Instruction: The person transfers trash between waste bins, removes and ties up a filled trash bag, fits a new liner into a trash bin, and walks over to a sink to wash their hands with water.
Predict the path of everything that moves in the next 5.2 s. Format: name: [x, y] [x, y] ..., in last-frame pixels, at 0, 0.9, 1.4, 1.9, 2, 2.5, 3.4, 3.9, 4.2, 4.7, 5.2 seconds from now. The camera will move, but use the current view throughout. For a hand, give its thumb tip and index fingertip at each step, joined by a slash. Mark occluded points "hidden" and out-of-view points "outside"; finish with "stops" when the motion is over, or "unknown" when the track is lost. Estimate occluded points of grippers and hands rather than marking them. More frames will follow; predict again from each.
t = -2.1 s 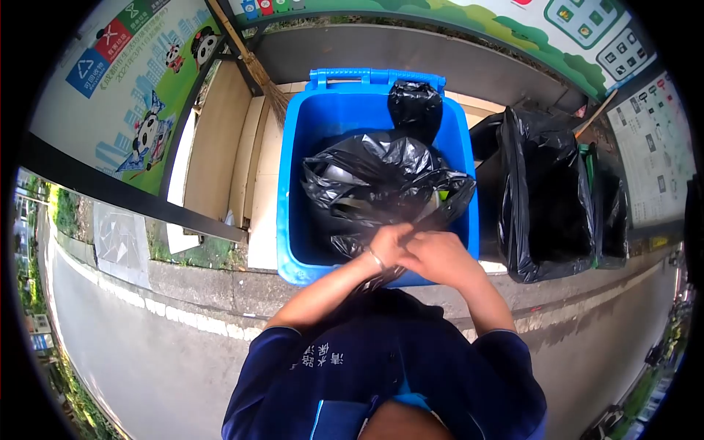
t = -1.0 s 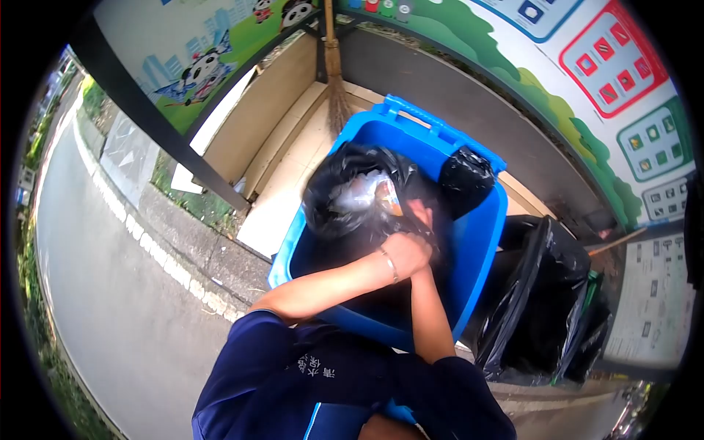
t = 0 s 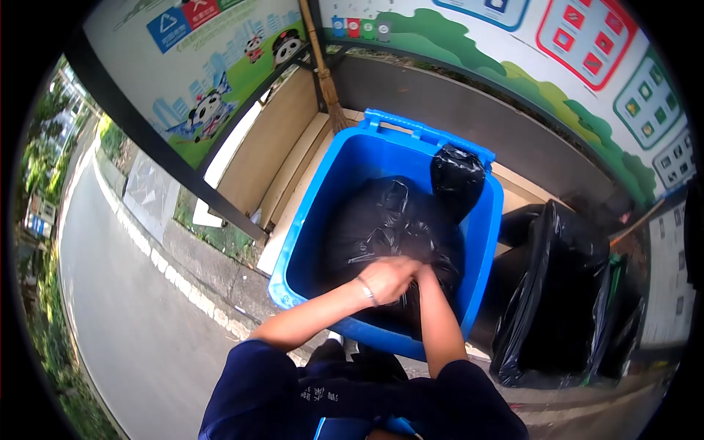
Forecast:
blue wheelie bin: [387, 236] [351, 369] [352, 410] [365, 424] [364, 425] [370, 417] [352, 383] [387, 306] [405, 297] [397, 304] [412, 337]
filled black trash bag: [391, 244] [360, 348] [351, 410] [353, 436] [354, 439] outside outside outside outside outside outside
left hand: [403, 274]/[412, 261] [275, 355]/[248, 343] [361, 437]/[357, 421] outside outside outside [361, 400]/[368, 383] [351, 384]/[373, 372] [369, 371]/[380, 360] [358, 349]/[391, 325] [366, 371]/[395, 371]
right hand: [394, 229]/[405, 212] [377, 354]/[388, 344] [349, 430]/[359, 419] outside outside outside outside outside outside outside outside

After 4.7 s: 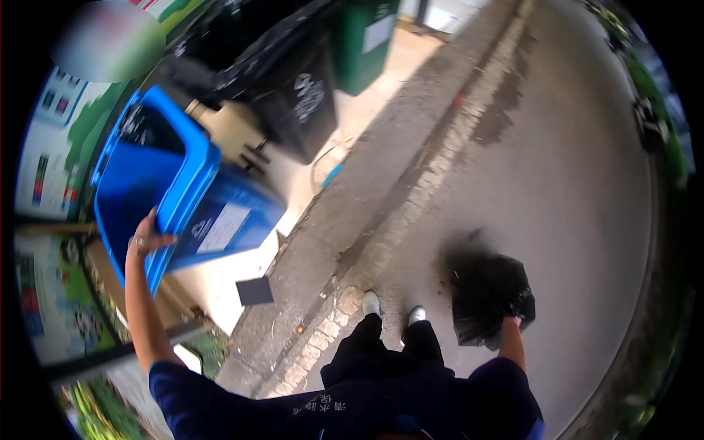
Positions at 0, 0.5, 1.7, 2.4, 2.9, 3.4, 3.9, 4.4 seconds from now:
blue wheelie bin: [176, 198] [184, 194] [194, 56] stops
filled black trash bag: [491, 297] [505, 290] [552, 153] [482, 6] outside outside outside outside
left hand: [174, 241]/[161, 205] [182, 236]/[164, 205] outside outside outside outside outside outside
right hand: [501, 311]/[507, 305] [513, 306]/[510, 307] [589, 165]/[589, 167] [506, 6]/[505, 5] outside outside outside outside

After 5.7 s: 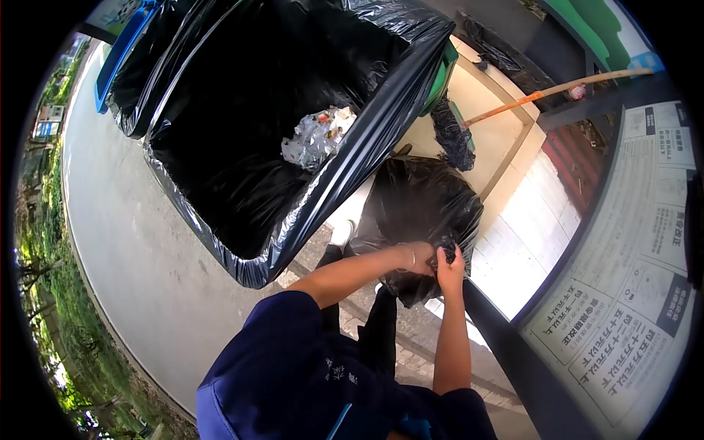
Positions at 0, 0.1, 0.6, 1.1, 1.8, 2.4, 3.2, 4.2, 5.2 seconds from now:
filled black trash bag: [418, 220] [422, 224] [443, 226] [447, 229] [458, 227] [457, 222] [459, 221] [461, 219] [458, 213]
left hand: [434, 277]/[427, 263] [430, 265]/[422, 260] [427, 223]/[415, 225] [433, 273]/[433, 265] [447, 256]/[448, 254] [447, 249]/[455, 246] [445, 244]/[437, 240] [440, 266]/[455, 243] [429, 256]/[449, 234]
right hand: [444, 249]/[448, 242] [451, 251]/[453, 244] [504, 266]/[500, 265] [443, 273]/[448, 264] [441, 273]/[446, 271] [467, 234]/[462, 233] [482, 220]/[479, 225] [445, 269]/[452, 265] [453, 239]/[451, 234]

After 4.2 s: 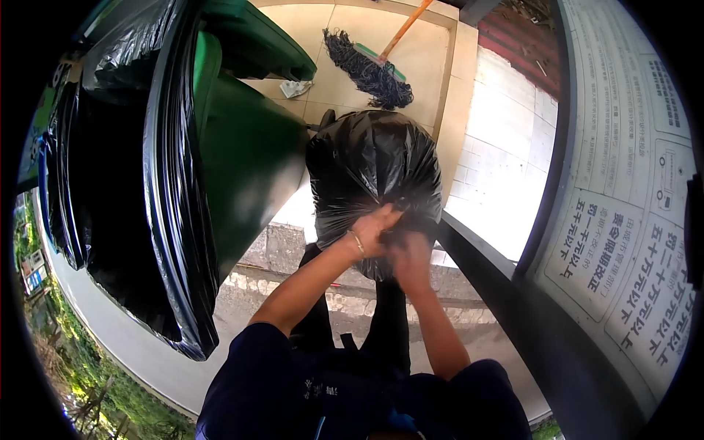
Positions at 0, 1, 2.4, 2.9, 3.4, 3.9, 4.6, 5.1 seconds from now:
filled black trash bag: [374, 185] [373, 175] [372, 192] [333, 249] [333, 249] hidden hidden hidden
clear plastic bottle with green label: hidden hidden hidden hidden [132, 232] [275, 156] [203, 168] [63, 173]
left hand: [396, 239]/[401, 206] [377, 235]/[388, 198] [356, 240]/[351, 218] [274, 309]/[256, 299] [215, 355]/[215, 350] [261, 410]/[263, 407] [238, 375]/[240, 372] [164, 350]/[167, 348]
right hand: [397, 246]/[403, 237] [399, 200]/[394, 196] [429, 184]/[427, 180] [448, 202]/[446, 195] [92, 158]/[95, 144] [267, 197]/[266, 180] [203, 176]/[205, 152] [69, 169]/[65, 151]

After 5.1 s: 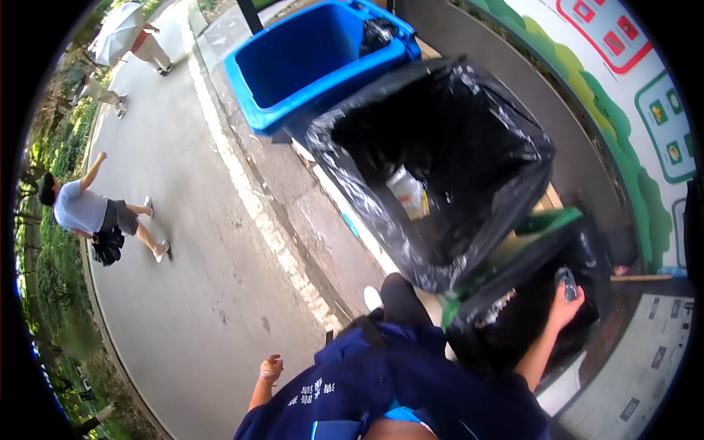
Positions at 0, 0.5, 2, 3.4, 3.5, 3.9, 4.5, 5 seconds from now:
empty black bin liner: [376, 35] [376, 35] [355, 46] [294, 62] [281, 57] [282, 58] [283, 56] [276, 43]
clear plastic bottle with green label: [567, 284] [445, 31] hidden hidden hidden hidden hidden hidden
left hand: [279, 361]/[278, 357] [255, 292]/[254, 288] [244, 49]/[241, 41] [254, 68]/[272, 69] [268, 39]/[282, 49] [277, 51]/[285, 53] [274, 55]/[285, 53] [267, 51]/[273, 47]
right hand: [562, 282]/[578, 285] [475, 77]/[489, 49] [390, 30]/[398, 35] [312, 57]/[316, 59] [293, 54]/[299, 54] [284, 49]/[291, 58] [292, 57]/[296, 57] [275, 45]/[278, 48]

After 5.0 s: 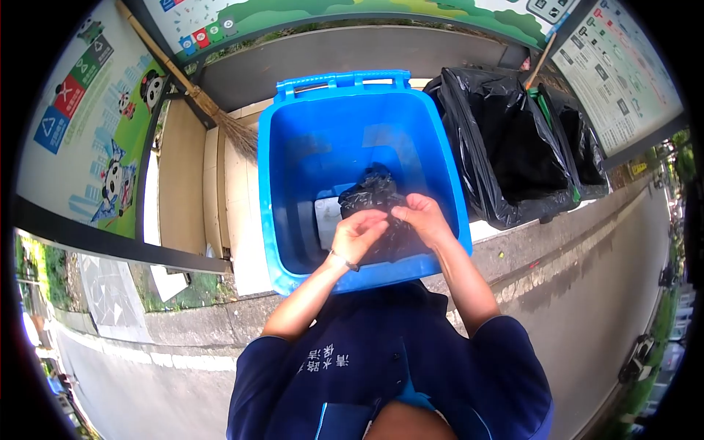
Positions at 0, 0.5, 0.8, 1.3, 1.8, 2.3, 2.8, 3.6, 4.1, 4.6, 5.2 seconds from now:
empty black bin liner: [376, 209] [384, 196] [498, 161] [517, 249] [384, 142] [373, 170] [396, 174] [333, 184] [339, 185] [358, 201] [367, 204]
left hand: [383, 226]/[384, 215] [339, 189]/[336, 180] [338, 189]/[318, 179] [416, 188]/[419, 204] [233, 93]/[232, 95] [369, 209]/[373, 193] [302, 177]/[307, 165] [361, 217]/[357, 209] [366, 217]/[362, 215] [194, 256]/[196, 246] [192, 261]/[183, 260]
right hand: [397, 209]/[397, 209] [441, 151]/[447, 155] [647, 182]/[643, 178] [616, 334]/[615, 337] [461, 173]/[469, 168] [393, 182]/[404, 153] [522, 191]/[543, 187] [366, 198]/[369, 193] [368, 204]/[362, 196] [495, 145]/[495, 139] [515, 165]/[518, 161]

